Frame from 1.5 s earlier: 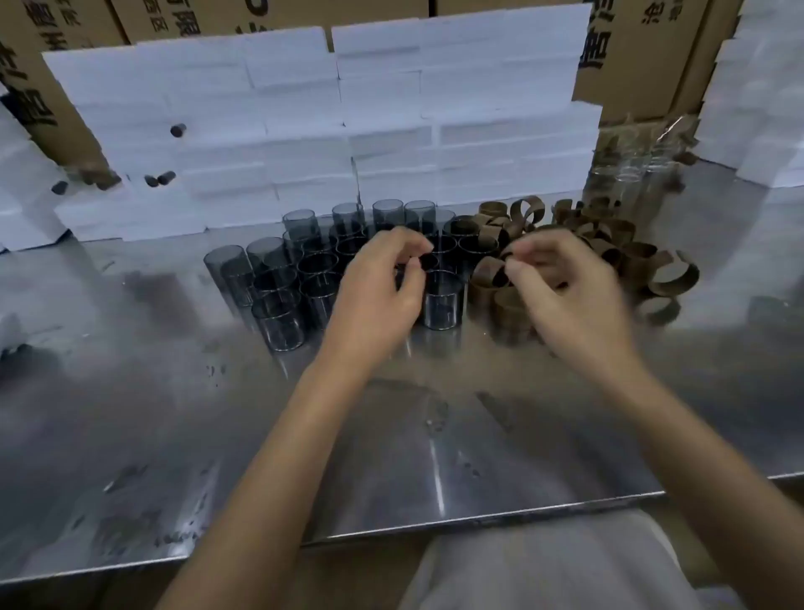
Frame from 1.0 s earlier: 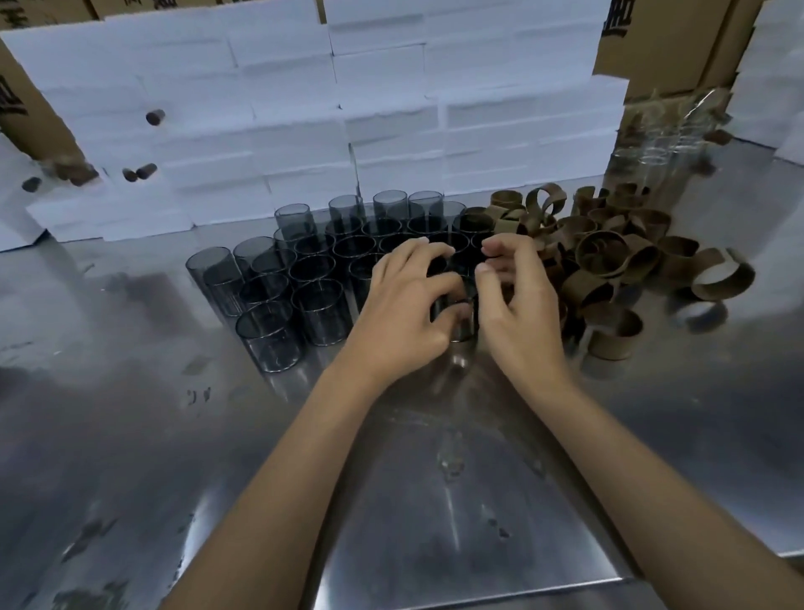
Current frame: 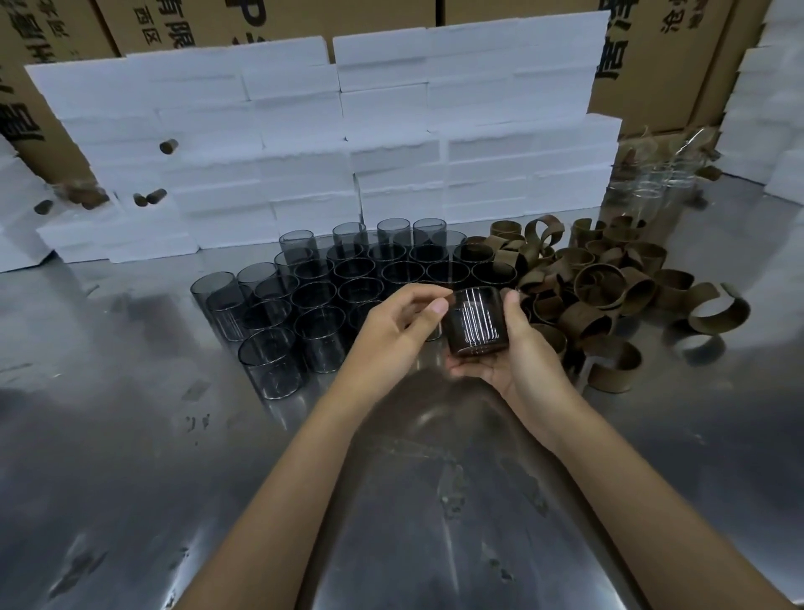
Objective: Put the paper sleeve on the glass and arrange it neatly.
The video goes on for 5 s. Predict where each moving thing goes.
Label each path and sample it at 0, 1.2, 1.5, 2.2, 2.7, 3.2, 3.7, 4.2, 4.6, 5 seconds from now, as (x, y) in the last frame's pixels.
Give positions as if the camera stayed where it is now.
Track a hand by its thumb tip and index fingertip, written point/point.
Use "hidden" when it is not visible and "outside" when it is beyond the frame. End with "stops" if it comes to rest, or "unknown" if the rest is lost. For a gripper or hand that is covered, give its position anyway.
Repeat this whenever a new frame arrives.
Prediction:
smoky ribbed glass: (476, 321) (465, 319) (477, 316) (471, 316) (468, 338) (464, 316) (464, 306) (455, 309) (467, 304) (463, 318)
left hand: (439, 303)/(450, 298) (453, 294)/(456, 292) (460, 289)/(457, 314) (479, 302)/(466, 288) (476, 298)/(475, 317) (436, 290)/(451, 274) (478, 326)/(456, 273) (419, 299)/(443, 273) (461, 296)/(454, 272) (467, 301)/(460, 295)
right hand: (506, 290)/(454, 322) (481, 286)/(452, 297) (499, 280)/(430, 325) (494, 295)/(452, 315) (489, 284)/(421, 347) (498, 287)/(458, 298) (501, 284)/(447, 310) (488, 298)/(447, 313) (498, 281)/(478, 293) (489, 293)/(499, 326)

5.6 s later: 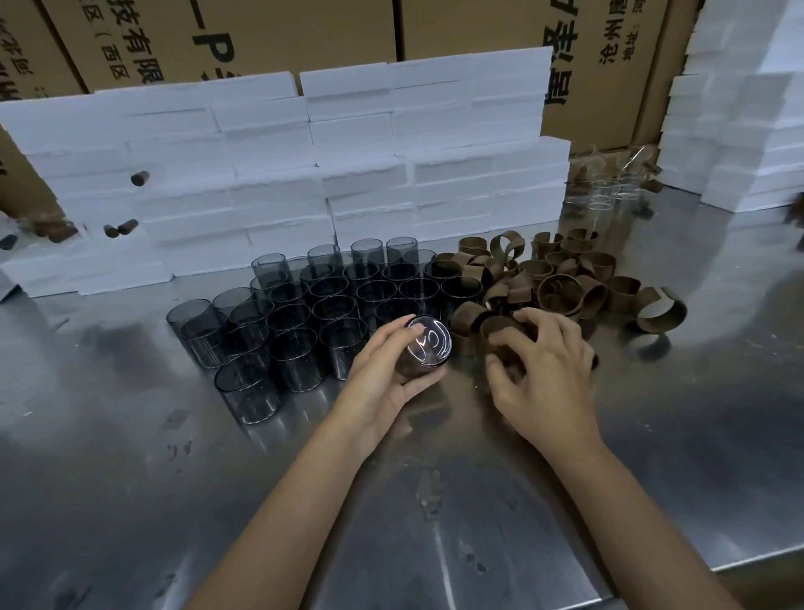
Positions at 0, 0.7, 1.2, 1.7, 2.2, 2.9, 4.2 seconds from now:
smoky ribbed glass: (423, 346) (440, 347) (440, 351) (431, 358) (434, 359) (442, 348) (419, 406)
brown paper sleeve: (502, 337) (452, 347) (453, 344) (439, 361) (445, 364) (446, 354) (413, 390)
left hand: (422, 329)/(423, 319) (442, 334)/(441, 318) (445, 342)/(448, 324) (429, 348)/(441, 326) (428, 355)/(438, 325) (427, 357)/(431, 337) (391, 319)/(383, 376)
right hand: (493, 364)/(492, 353) (421, 375)/(451, 293) (439, 338)/(474, 288) (450, 311)/(415, 333) (462, 319)/(422, 341) (468, 324)/(445, 323) (401, 335)/(407, 358)

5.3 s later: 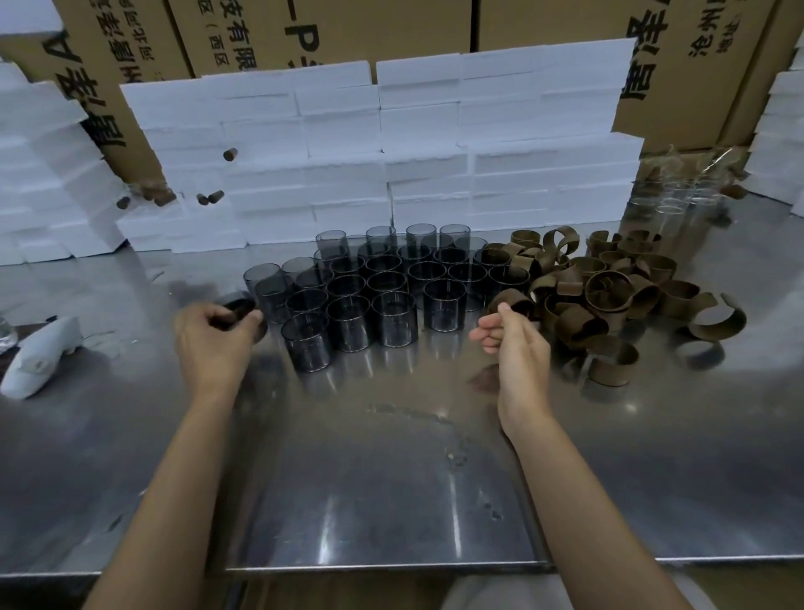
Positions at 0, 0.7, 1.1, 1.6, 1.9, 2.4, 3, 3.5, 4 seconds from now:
smoky ribbed glass: (308, 342) (300, 342) (460, 316) (501, 321) (489, 315) (494, 322) (474, 319) (492, 323) (488, 306)
left hand: (255, 313)/(235, 317) (328, 340)/(296, 337) (468, 310)/(442, 278) (490, 291)/(486, 293) (459, 291)/(463, 312) (480, 290)/(503, 330) (443, 285)/(462, 325) (477, 289)/(495, 315) (469, 313)/(473, 289)
right hand: (503, 309)/(480, 324) (499, 316)/(478, 328) (498, 282)/(464, 306) (528, 291)/(476, 305) (517, 294)/(490, 307) (510, 291)/(462, 308) (488, 294)/(476, 310) (512, 296)/(470, 313) (514, 298)/(483, 305)

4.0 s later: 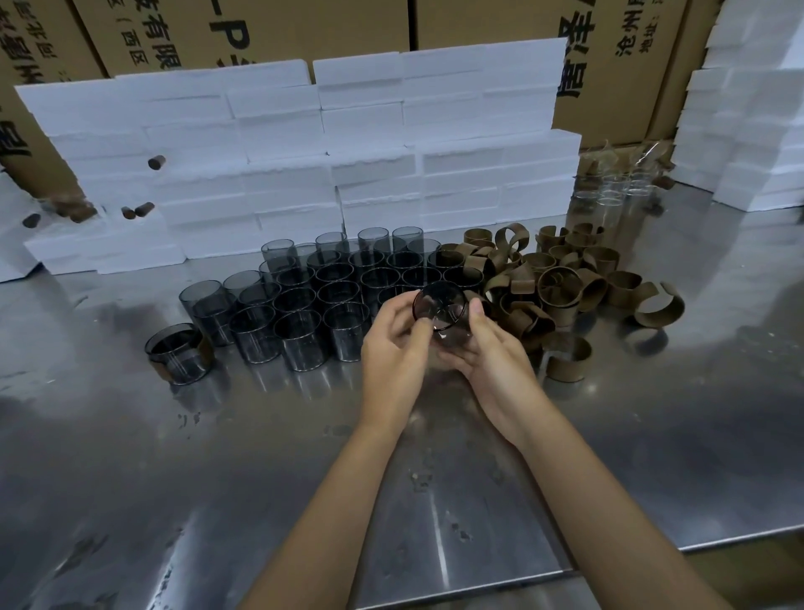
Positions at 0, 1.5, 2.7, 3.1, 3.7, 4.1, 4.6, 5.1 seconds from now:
smoky ribbed glass: (443, 313) (451, 338) (417, 333) (410, 338) (443, 335) (446, 342) (445, 338) (446, 366)
brown paper sleeve: hidden hidden (445, 296) (423, 320) (450, 337) (447, 350) (448, 345) (446, 355)
left hand: (425, 322)/(427, 296) (440, 312)/(449, 312) (409, 300)/(421, 306) (409, 299)/(417, 308) (450, 319)/(446, 314) (452, 324)/(449, 311) (446, 326)/(455, 317) (427, 310)/(448, 332)
right hand: (469, 302)/(439, 312) (454, 312)/(445, 324) (466, 314)/(458, 313) (433, 349)/(427, 348) (461, 305)/(462, 287) (460, 298)/(427, 315) (471, 296)/(433, 314) (466, 309)/(452, 327)

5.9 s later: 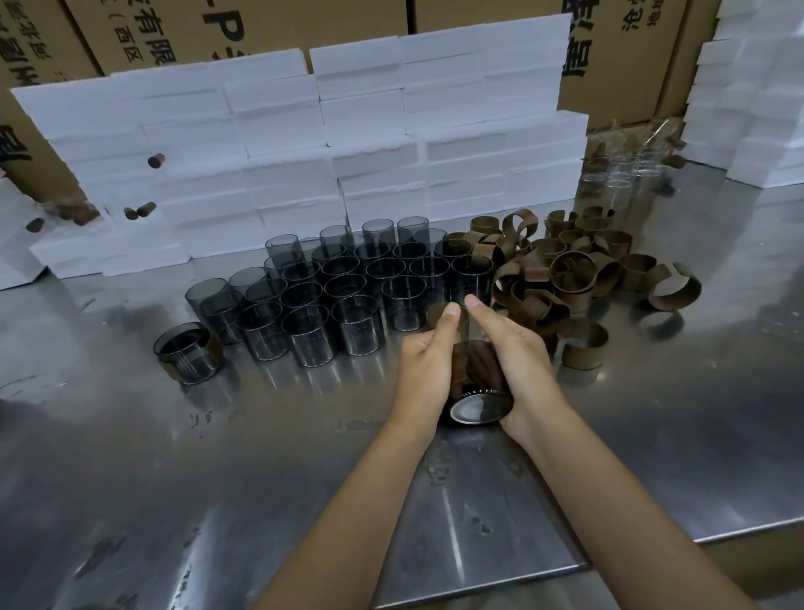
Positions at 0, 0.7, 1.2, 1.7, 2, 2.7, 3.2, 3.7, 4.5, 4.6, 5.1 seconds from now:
smoky ribbed glass: (477, 384) (485, 328) (447, 296) (374, 313) (225, 365) (215, 360) stops
smoky ribbed glass: (309, 336) (309, 336) (309, 336) (309, 336) (309, 336) (310, 334) (415, 278) (477, 312) (480, 320) (482, 319) (456, 309)
brown paper sleeve: (476, 365) (475, 328) (448, 291) (377, 325) (325, 339) (218, 369) stops
left hand: (453, 305)/(468, 353) (507, 347)/(485, 309) (420, 288)/(424, 285) (408, 309)/(366, 285) (254, 360)/(192, 338) (332, 335)/(313, 339) (413, 265)/(400, 258) (452, 293)/(442, 291) (474, 293)/(487, 320) (478, 291)/(467, 298) (430, 282)/(445, 308)
right hand: (460, 296)/(454, 321) (524, 289)/(489, 298) (467, 321)/(472, 278) (481, 314)/(460, 306) (484, 318)/(466, 312) (487, 317)/(467, 312) (489, 284)/(456, 302) (508, 281)/(443, 314) (509, 278)/(453, 294) (511, 282)/(459, 295) (459, 291)/(452, 299)

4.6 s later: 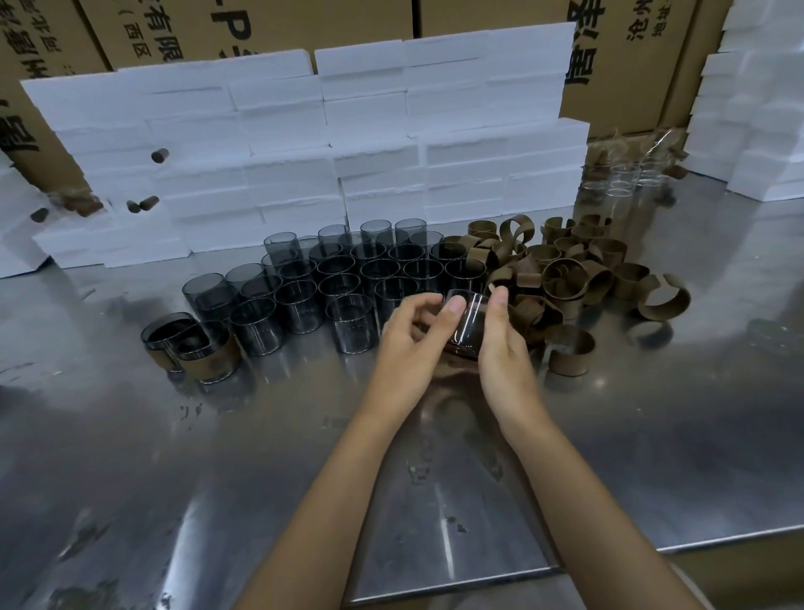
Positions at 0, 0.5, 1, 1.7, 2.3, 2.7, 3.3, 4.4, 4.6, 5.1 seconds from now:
smoky ribbed glass: (466, 322) (441, 312) (448, 325) (450, 320) (455, 317) (459, 298) (435, 316) (419, 322) (409, 323) (412, 327)
brown paper sleeve: (429, 334) (429, 334) (429, 334) (429, 334) (429, 334) (429, 334) (429, 334) (429, 334) (444, 326) (424, 316)
left hand: (464, 295)/(456, 301) (419, 284)/(434, 310) (443, 291)/(458, 295) (416, 292)/(449, 312) (446, 304)/(438, 299) (443, 306)/(429, 282) (439, 298)/(417, 302) (415, 298)/(412, 295) (405, 299)/(405, 299) (415, 286)/(421, 294)
right hand: (498, 286)/(449, 298) (446, 294)/(441, 302) (464, 297)/(433, 302) (439, 303)/(422, 311) (483, 299)/(445, 303) (487, 305)/(465, 291) (463, 304)/(446, 289) (476, 311)/(462, 302) (443, 350)/(445, 315) (417, 335)/(455, 295)

